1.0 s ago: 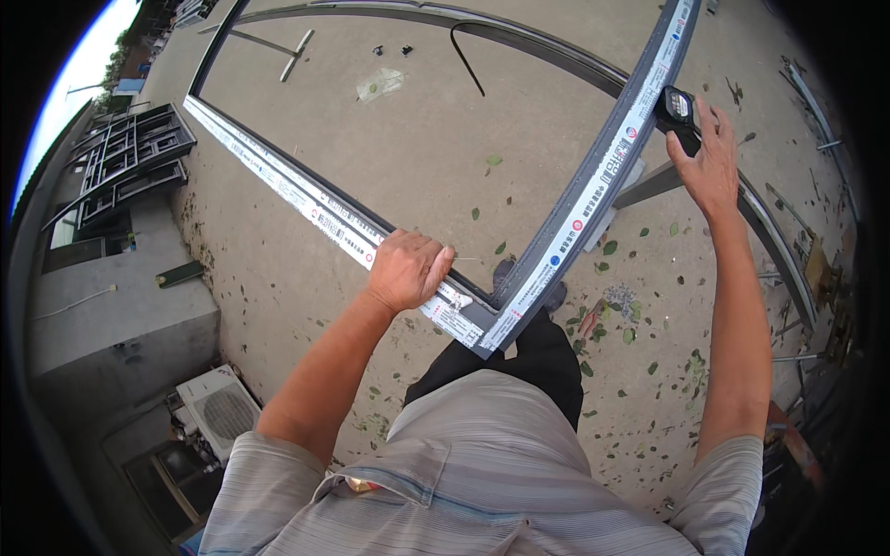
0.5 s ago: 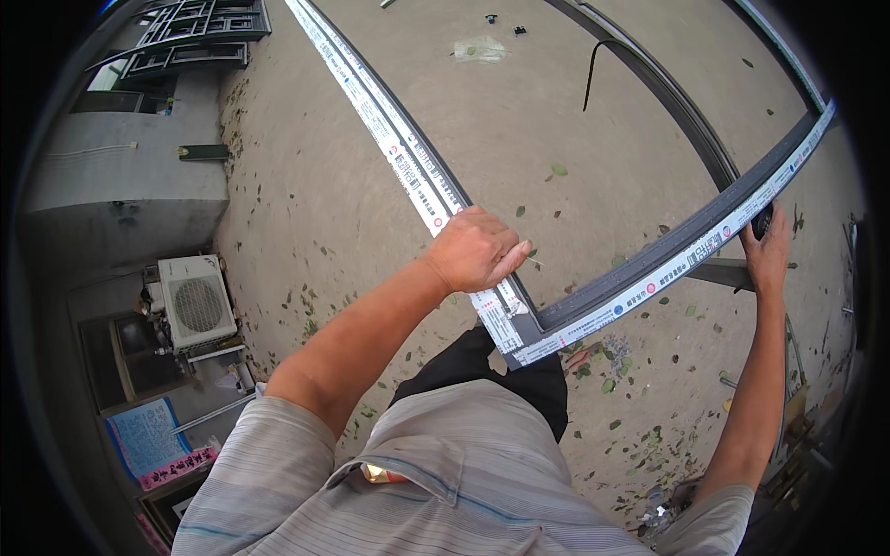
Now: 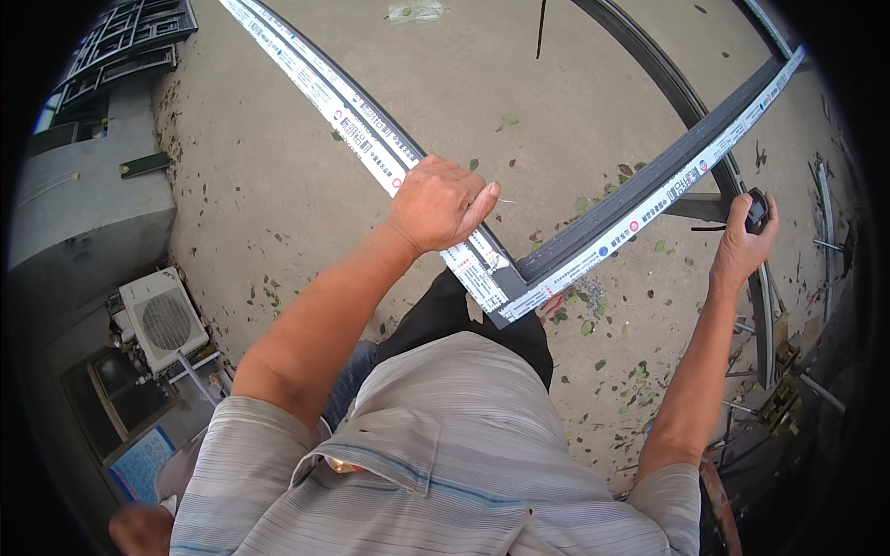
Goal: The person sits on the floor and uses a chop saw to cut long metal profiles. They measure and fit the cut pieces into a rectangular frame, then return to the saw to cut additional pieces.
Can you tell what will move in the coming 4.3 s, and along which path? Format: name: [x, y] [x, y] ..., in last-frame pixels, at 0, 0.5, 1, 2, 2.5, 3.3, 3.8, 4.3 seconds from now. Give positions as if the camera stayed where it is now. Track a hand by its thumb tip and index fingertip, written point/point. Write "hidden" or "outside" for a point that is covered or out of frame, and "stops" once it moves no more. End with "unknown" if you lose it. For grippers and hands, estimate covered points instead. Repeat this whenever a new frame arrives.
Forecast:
black tape measure: [755, 210] [633, 201] [610, 192] [583, 180] [591, 183] stops
rectangular metal window frame: [626, 222] [663, 176] [670, 146] [725, 166] [716, 168] [711, 169] [705, 168] [700, 174]
left hand: [495, 188]/[466, 205] [506, 197]/[476, 211] [509, 201]/[484, 212] [503, 210]/[477, 219] stops
right hand: [744, 190]/[764, 193] [613, 197]/[651, 166] [599, 192]/[630, 161] [567, 182]/[612, 154] stops

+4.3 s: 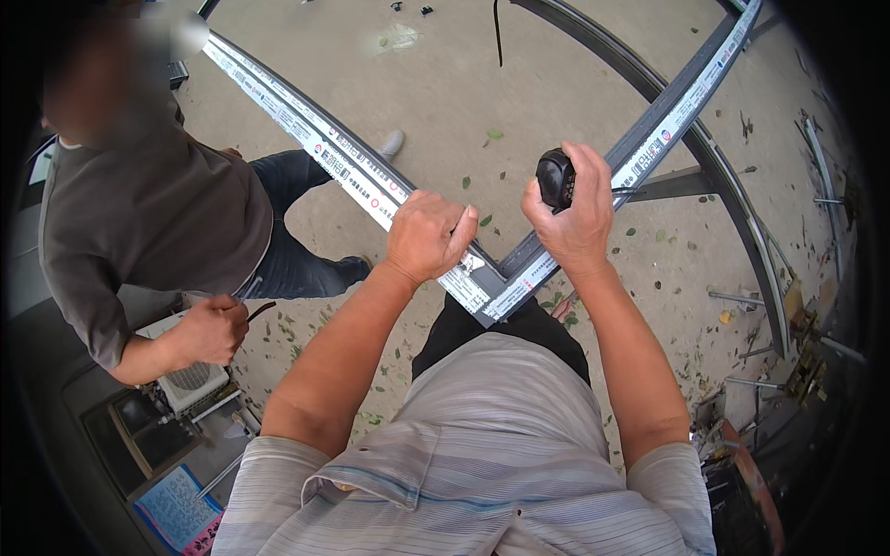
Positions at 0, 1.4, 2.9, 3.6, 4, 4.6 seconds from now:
black tape measure: [555, 178] [556, 176] [481, 343] [420, 394] [392, 346] [366, 404]
rectangular metal window frame: [651, 139] [647, 144] [661, 139] [634, 163] stops
left hand: [475, 214]/[454, 233] [474, 217]/[457, 231] [485, 299]/[506, 278] [440, 384]/[444, 368] [409, 339]/[411, 314] [571, 133]/[563, 132]
right hand: [535, 183]/[566, 144] [534, 182]/[570, 142] [512, 344]/[511, 319] [416, 385]/[472, 384] [383, 326]/[438, 331] [373, 393]/[402, 396]

